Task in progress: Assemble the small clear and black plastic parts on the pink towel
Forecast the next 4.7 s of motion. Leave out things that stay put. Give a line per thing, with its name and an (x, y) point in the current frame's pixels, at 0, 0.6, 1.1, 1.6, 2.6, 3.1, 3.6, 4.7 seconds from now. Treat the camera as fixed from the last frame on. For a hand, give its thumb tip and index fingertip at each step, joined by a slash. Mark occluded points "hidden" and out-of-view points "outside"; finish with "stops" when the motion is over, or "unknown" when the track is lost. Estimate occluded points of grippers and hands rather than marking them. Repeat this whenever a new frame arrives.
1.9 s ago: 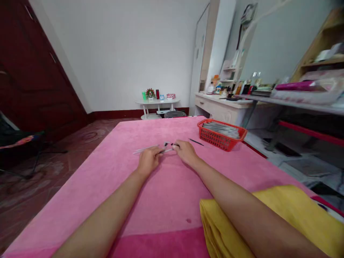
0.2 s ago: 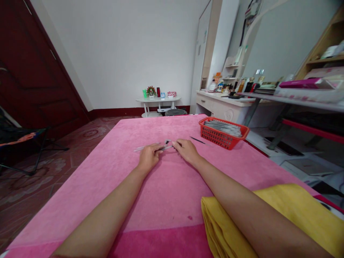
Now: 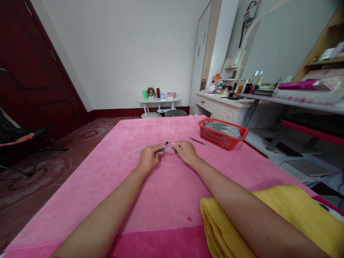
clear plastic pen: (167, 148) (167, 148) (166, 148) (168, 149) (222, 127) hidden hidden hidden
left hand: (160, 152)/(166, 148) (161, 152)/(166, 148) (161, 152)/(166, 148) (161, 153)/(167, 148) (150, 149)/(152, 146) (150, 149)/(152, 147) (150, 150)/(153, 148) (154, 149)/(158, 147)
right hand: (172, 143)/(174, 151) (173, 142)/(175, 153) (171, 144)/(175, 154) (172, 144)/(176, 153) (221, 126)/(222, 123) (179, 144)/(174, 141) (169, 142)/(169, 142) (197, 140)/(196, 140)

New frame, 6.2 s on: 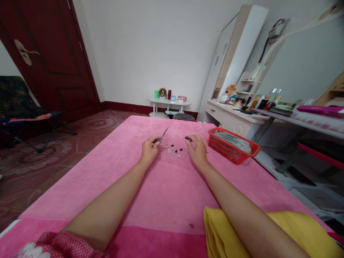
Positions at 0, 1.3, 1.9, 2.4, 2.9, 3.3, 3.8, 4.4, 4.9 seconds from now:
clear pen barrel: (158, 140) (166, 149) (167, 151) (168, 150) (169, 151) (168, 150) (168, 151) (166, 150) (166, 150)
left hand: (159, 143)/(162, 140) (166, 152)/(172, 149) (166, 153)/(172, 150) (167, 152)/(173, 150) (168, 153)/(174, 151) (167, 153)/(173, 150) (167, 153)/(173, 150) (166, 153)/(171, 151) (165, 153)/(170, 151)
right hand: (188, 142)/(185, 139) (179, 150)/(179, 148) (179, 151)/(178, 149) (180, 149)/(179, 153) (179, 148)/(180, 154) (178, 149)/(179, 153) (180, 148)/(181, 156) (182, 151)/(180, 152) (186, 152)/(180, 145)

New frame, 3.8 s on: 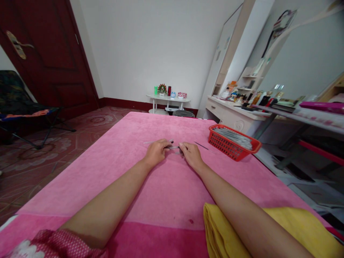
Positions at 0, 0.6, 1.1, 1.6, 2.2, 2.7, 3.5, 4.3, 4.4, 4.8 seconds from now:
right hand: (180, 144)/(181, 152) (182, 147)/(180, 148) (186, 148)/(180, 141) (184, 149)/(182, 148) (181, 146)/(181, 145) (179, 147)/(179, 145) (179, 148)/(179, 145) (180, 145)/(180, 152) stops

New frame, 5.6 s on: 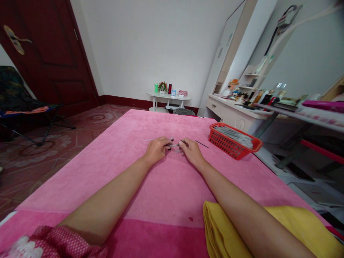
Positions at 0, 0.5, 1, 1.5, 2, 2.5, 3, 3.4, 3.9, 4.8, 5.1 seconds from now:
clear pen barrel: (168, 145) (168, 144) (168, 145) (163, 136) (166, 136) (169, 139) (166, 135) (164, 133) (166, 134) (170, 138) (170, 138)
small black pen tip: hidden hidden hidden (172, 131) (170, 129) (174, 133) (170, 128) (166, 126) (169, 127) (175, 132) (174, 132)
clear pen cap: hidden hidden hidden (177, 152) (182, 145) (182, 145) (175, 148) (174, 143) (177, 141) (175, 143) (178, 141)
left hand: (168, 147)/(173, 145) (168, 148)/(173, 145) (168, 148)/(173, 146) (164, 138)/(166, 136) (169, 141)/(166, 133) (169, 145)/(169, 138) (166, 140)/(165, 133) (165, 138)/(163, 132) (167, 139)/(166, 136) (175, 143)/(174, 143) (173, 142)/(173, 147)
right hand: (180, 143)/(179, 147) (181, 143)/(179, 146) (180, 143)/(179, 147) (177, 153)/(175, 151) (181, 147)/(179, 142) (181, 144)/(180, 142) (174, 149)/(174, 148) (175, 147)/(173, 143) (179, 143)/(175, 141) (176, 143)/(175, 142) (179, 139)/(177, 138)

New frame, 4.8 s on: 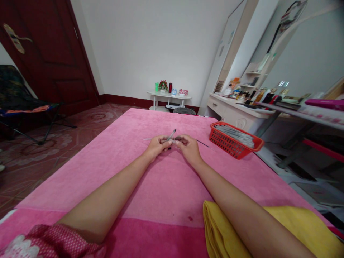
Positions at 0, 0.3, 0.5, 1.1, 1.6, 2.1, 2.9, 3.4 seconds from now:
clear pen barrel: (170, 137) (169, 137) (169, 136) (167, 134) (163, 135) (168, 140) stops
small black pen tip: (175, 130) (174, 131) (174, 130) (171, 128) (168, 128) (174, 136) stops
left hand: (174, 141)/(174, 142) (173, 141)/(173, 146) (174, 141)/(173, 144) (173, 141)/(172, 142) (166, 139)/(165, 140) (168, 146)/(171, 141) (168, 146)/(171, 142) (169, 147)/(171, 144)

